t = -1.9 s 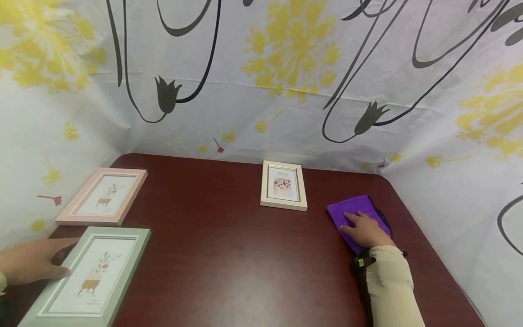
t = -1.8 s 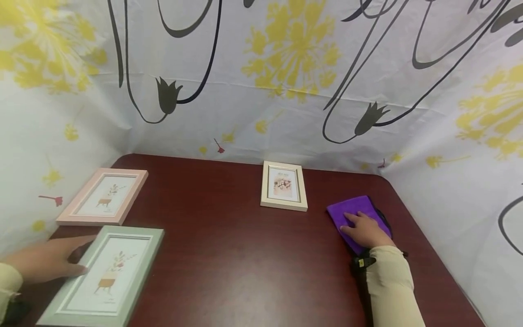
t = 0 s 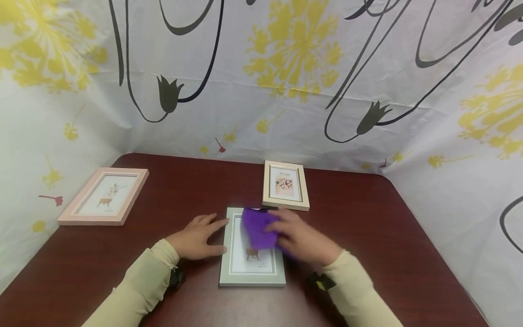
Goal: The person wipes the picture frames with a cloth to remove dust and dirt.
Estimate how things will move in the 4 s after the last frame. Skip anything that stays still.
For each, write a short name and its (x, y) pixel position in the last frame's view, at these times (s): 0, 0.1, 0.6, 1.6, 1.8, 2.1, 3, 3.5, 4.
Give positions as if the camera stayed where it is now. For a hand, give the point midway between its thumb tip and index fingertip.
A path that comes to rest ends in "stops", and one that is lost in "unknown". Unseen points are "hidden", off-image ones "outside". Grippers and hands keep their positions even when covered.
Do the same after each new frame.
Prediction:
purple cloth: (265, 231) (265, 237) (263, 230) (272, 233) (286, 230) (271, 254) (263, 248) (264, 236) (263, 244)
right hand: (278, 236) (268, 247) (265, 243) (278, 234) (289, 226) (273, 253) (263, 256) (262, 242) (262, 249)

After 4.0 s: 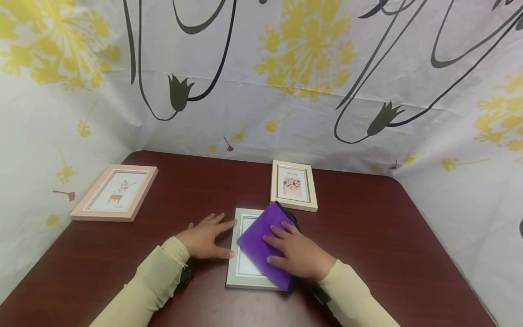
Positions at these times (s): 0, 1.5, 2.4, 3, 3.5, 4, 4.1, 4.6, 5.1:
purple cloth: (271, 244) (277, 235) (278, 229) (278, 255) (272, 260) (267, 266) (266, 266) (267, 266) (261, 267)
right hand: (270, 249) (280, 238) (279, 232) (278, 260) (264, 277) (257, 288) (257, 288) (263, 283) (256, 282)

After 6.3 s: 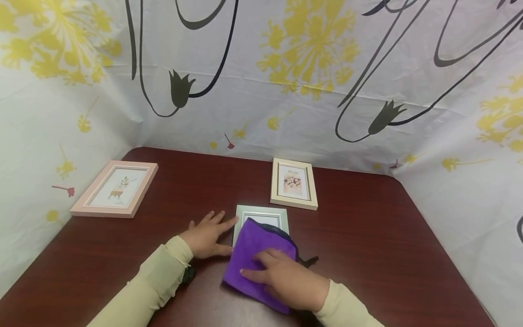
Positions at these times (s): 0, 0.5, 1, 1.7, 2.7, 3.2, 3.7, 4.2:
purple cloth: (261, 263) (270, 260) (265, 252) (261, 221) (257, 214) (259, 219) (262, 223) (263, 234)
right hand: (258, 280) (268, 272) (259, 261) (249, 224) (245, 211) unknown

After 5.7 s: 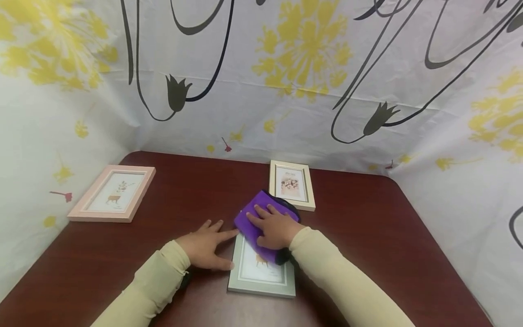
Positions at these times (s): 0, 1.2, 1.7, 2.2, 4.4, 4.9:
mint green picture frame: (263, 253) (264, 253) (265, 252) (229, 233) (253, 180) (253, 180)
pink picture frame: (116, 193) (116, 193) (116, 193) (116, 193) (155, 208) (222, 247)
purple cloth: (268, 225) (332, 210) (370, 229) stops
left hand: (243, 248) (241, 248) (244, 252) (208, 235) (128, 219) (196, 248)
right hand: (259, 228) (337, 205) (361, 226) stops

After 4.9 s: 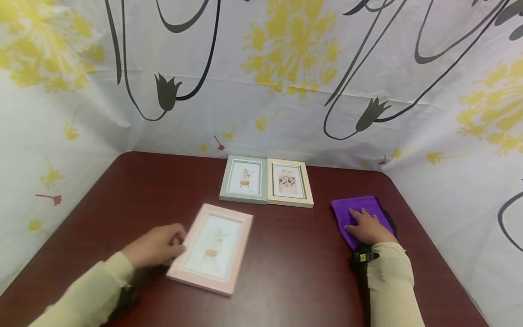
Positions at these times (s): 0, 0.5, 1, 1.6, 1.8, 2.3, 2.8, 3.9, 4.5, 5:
pink picture frame: (213, 247) (261, 238) (264, 234) (262, 247) (261, 249) (261, 251) (260, 250) hidden (261, 248) (260, 248)
purple cloth: (363, 221) (363, 221) (363, 221) (359, 221) (354, 217) (278, 241) (276, 246) (275, 236) (277, 234) (278, 266)
left hand: (189, 248) (241, 235) (245, 234) (241, 244) stops
right hand: (352, 220) (353, 219) (353, 220) (360, 221) (358, 209) (281, 230) (275, 239) (275, 231) (278, 228) (280, 259)

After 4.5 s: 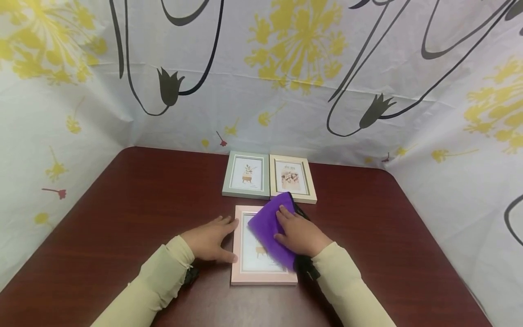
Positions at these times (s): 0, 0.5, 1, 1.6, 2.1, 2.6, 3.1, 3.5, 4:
purple cloth: (279, 231) (280, 262) (278, 248) (278, 260) (279, 243) (279, 266) (278, 241) (278, 263) (278, 241)
right hand: (280, 224) (282, 255) (279, 242) (280, 255) (281, 238) (280, 258) (280, 236) (280, 254) (279, 235)

